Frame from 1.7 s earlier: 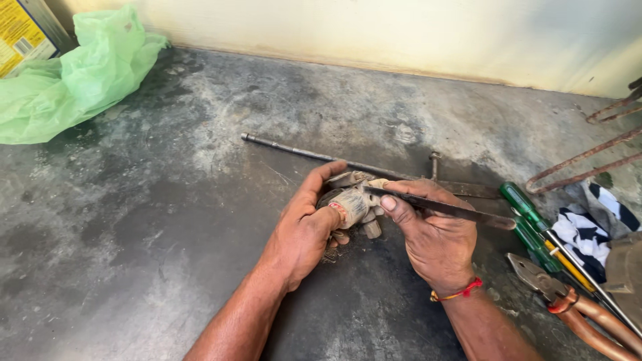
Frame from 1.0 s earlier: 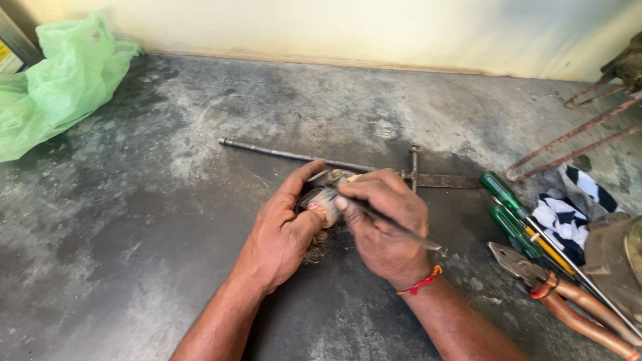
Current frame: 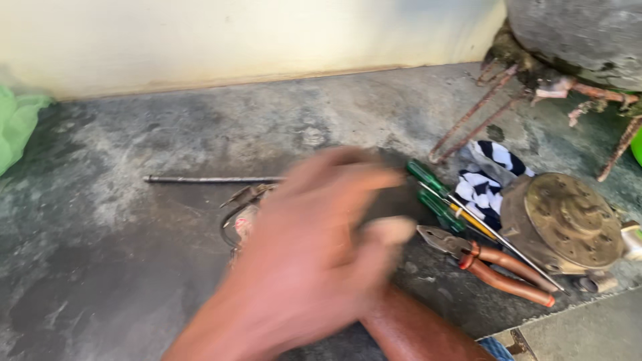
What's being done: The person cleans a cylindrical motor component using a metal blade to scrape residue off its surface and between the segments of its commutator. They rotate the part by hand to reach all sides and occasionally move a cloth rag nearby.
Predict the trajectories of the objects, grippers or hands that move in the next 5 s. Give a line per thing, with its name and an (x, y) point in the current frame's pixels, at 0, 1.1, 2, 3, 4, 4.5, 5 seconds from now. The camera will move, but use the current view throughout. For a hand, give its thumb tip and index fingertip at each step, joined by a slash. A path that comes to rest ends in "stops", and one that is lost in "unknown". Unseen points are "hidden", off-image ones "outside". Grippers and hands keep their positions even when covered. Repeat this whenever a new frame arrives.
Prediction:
black and white striped rag: (483, 189) (483, 189) (483, 189) (490, 177) (57, 284) (168, 282) (103, 310)
round rusty metal housing: (562, 223) (581, 229) (566, 186) (552, 166) (526, 165) stops
left hand: (381, 236)/(375, 190) (605, 209)/(526, 217) (532, 150)/(526, 167) (526, 195)/(524, 184) (383, 181)/(367, 142) (158, 314)/(140, 276) (90, 314)/(56, 290)
right hand: (264, 215)/(266, 202) (275, 211)/(285, 201) (285, 209)/(293, 200) (278, 209)/(288, 199) (279, 206)/(285, 199) (269, 210)/(275, 201) (267, 211)/(274, 204)

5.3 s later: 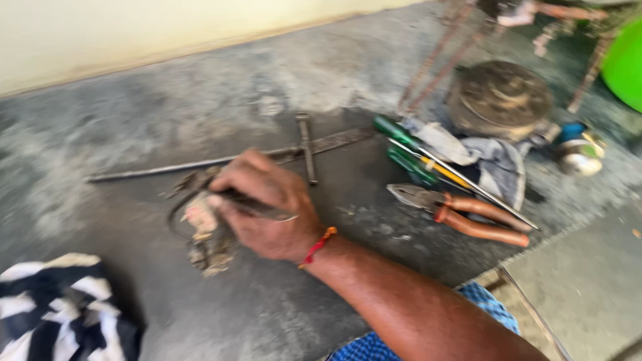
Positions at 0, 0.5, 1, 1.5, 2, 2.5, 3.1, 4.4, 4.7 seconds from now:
metal hacksaw blade: (253, 206) (265, 201) (274, 194) (295, 149) (287, 158) (278, 148) (261, 161) (259, 141) (268, 144)
small cylindrical motor component with red label: (202, 217) (202, 217) (202, 217) (202, 217) (217, 208) stops
left hand: (257, 231)/(239, 197) (350, 199)/(330, 154) (231, 234)/(174, 146) (234, 253)/(181, 165) (221, 250)/(187, 168) (225, 250)/(188, 168) (226, 258)/(193, 171) stops
right hand: (220, 200)/(224, 189) (236, 195)/(245, 187) (234, 190)/(241, 181) (251, 168)/(253, 163) (258, 176)/(254, 181) (242, 168)/(249, 185) (223, 193)/(233, 199) (226, 174)/(238, 193) (232, 180)/(249, 199)

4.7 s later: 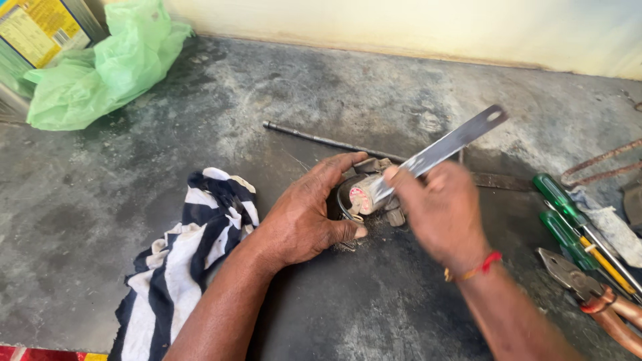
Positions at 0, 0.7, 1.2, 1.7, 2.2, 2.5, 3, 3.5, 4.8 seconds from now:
metal hacksaw blade: (439, 151) (462, 161) (458, 166) (437, 159) (451, 213) (509, 202) (477, 193) (468, 194) (467, 199)
left hand: (366, 239)/(361, 155) (365, 241)/(359, 155) (363, 238)/(356, 151) (361, 233)/(357, 150) (350, 229)/(352, 152) (351, 229)/(350, 151) (359, 231)/(350, 149) (355, 229)/(353, 149) (366, 233)/(356, 150)
right hand: (389, 173)/(395, 196) (398, 176)/(398, 192) (402, 179)/(398, 194) (393, 176)/(392, 195) (388, 198)/(394, 183) (431, 182)/(432, 177) (416, 183)/(418, 167) (400, 175)/(401, 164) (406, 177)/(407, 166)

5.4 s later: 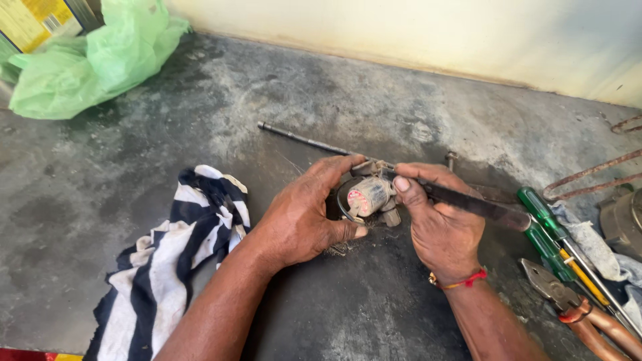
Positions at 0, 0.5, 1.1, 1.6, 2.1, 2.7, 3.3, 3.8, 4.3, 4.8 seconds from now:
metal hacksaw blade: (457, 199) (453, 207) (461, 220) (458, 213) (463, 216) (456, 221) (467, 188) (455, 181) (461, 172) (463, 168)
left hand: (365, 239)/(358, 155) (367, 236)/(359, 153) (365, 237)/(356, 155) (364, 237)/(358, 153) (363, 237)/(359, 155) (364, 234)/(357, 152) (365, 236)/(358, 154) (366, 233)/(360, 151) (362, 230)/(359, 150) (359, 228)/(358, 150)
right hand: (399, 184)/(401, 172) (399, 186)/(401, 173) (406, 194)/(407, 183) (402, 194)/(408, 184) (403, 194)/(409, 184) (400, 200)/(406, 190) (426, 180)/(429, 173) (421, 173)/(418, 170) (417, 170)/(415, 168) (415, 168)/(413, 168)

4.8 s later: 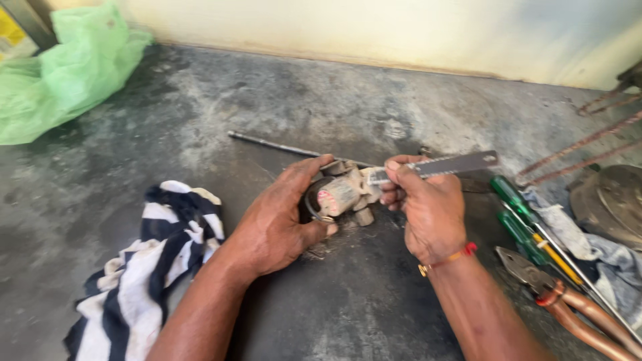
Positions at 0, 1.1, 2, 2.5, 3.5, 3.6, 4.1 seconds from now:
metal hacksaw blade: (433, 167) (437, 173) (429, 181) (422, 180) (432, 178) (460, 186) (447, 211)
left hand: (333, 236)/(326, 157) (328, 232)/(326, 157) (324, 233)/(323, 154) (326, 235)/(325, 157) (325, 237)/(327, 156) (322, 236)/(324, 157) (352, 258)/(324, 173)
right hand: (387, 171)/(386, 170) (396, 178)/(394, 179) (382, 180)/(381, 178) (368, 186)/(369, 180) (382, 183)/(382, 174) (403, 180)/(399, 170) (390, 201)/(401, 184)

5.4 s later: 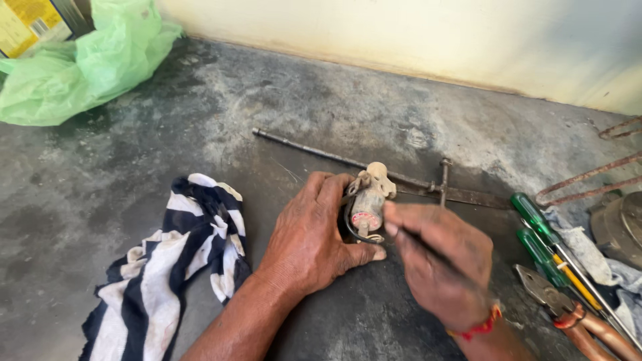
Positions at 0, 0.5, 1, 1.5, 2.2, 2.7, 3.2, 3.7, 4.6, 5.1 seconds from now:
metal hacksaw blade: (441, 261) (441, 248) (440, 240) (439, 240) (438, 194) (407, 207) (400, 221) (412, 232) (418, 223) (410, 224)
left hand: (379, 259)/(351, 180) (372, 256)/(356, 178) (363, 254)/(355, 176) (363, 252)/(353, 173) (353, 250)/(353, 170) (357, 249)/(352, 166) (365, 253)/(355, 168) (367, 250)/(354, 168) stops
right hand: (387, 217)/(390, 207) (397, 235)/(404, 216) (394, 230)/(391, 215) (393, 220)/(395, 207) (431, 207)/(421, 182) (409, 219)/(409, 203) (386, 225)/(389, 216) (386, 225)/(391, 216) (393, 214)/(397, 208) (392, 219)/(396, 213)

